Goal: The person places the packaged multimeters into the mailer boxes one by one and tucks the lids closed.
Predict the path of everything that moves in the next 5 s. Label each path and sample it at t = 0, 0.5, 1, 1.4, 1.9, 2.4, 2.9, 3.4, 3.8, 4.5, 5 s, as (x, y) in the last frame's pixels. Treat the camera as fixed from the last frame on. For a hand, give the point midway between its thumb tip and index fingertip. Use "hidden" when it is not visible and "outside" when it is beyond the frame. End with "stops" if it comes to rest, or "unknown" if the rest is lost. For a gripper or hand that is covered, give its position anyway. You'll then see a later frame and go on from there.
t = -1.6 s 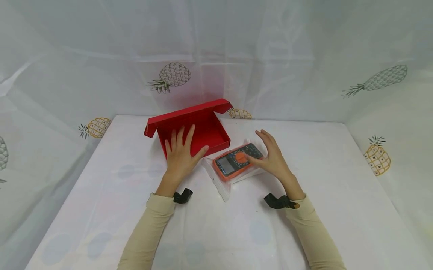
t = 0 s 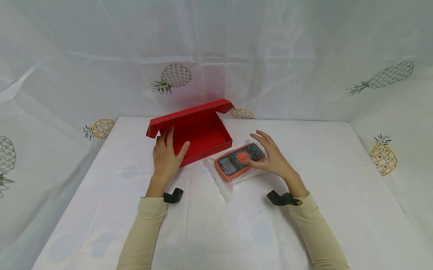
left hand: (179, 137) (172, 137) (170, 138) (170, 140) (169, 141) stops
right hand: (251, 149) (244, 158) (244, 160) (244, 161) (245, 161) (241, 162) stops

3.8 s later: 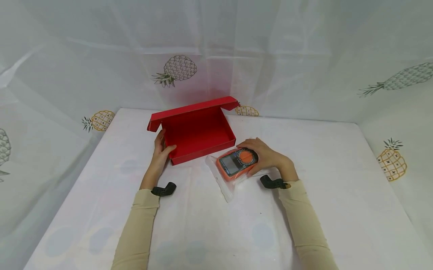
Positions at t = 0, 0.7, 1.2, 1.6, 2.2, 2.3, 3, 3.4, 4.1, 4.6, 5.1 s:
orange multimeter in clear plastic bag: (240, 161) (240, 163) (240, 163) (241, 162) (243, 161) (244, 161) (245, 160) (247, 159) (244, 156) (240, 154) (238, 152)

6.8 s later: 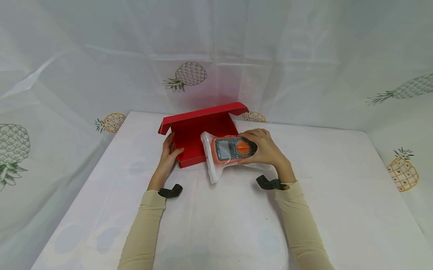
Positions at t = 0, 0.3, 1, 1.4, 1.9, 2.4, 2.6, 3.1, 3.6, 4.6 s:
orange multimeter in clear plastic bag: (236, 149) (236, 147) (231, 144) (230, 143) (223, 140) (220, 138) (219, 138) (217, 138) (213, 137) (205, 134)
right hand: (240, 152) (239, 150) (235, 147) (233, 146) (227, 142) (224, 141) (223, 139) (220, 138) (216, 138) (208, 135)

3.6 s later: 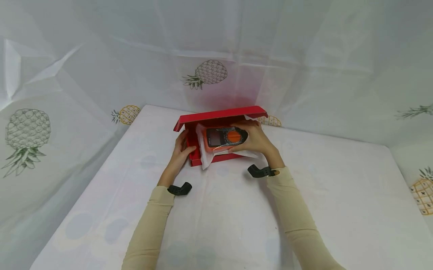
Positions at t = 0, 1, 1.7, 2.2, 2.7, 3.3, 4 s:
orange multimeter in clear plastic bag: (228, 138) (220, 134) (219, 132) (218, 131) (218, 135) stops
right hand: (231, 139) (224, 136) (222, 134) (220, 133) (220, 136) (220, 136) (221, 140)

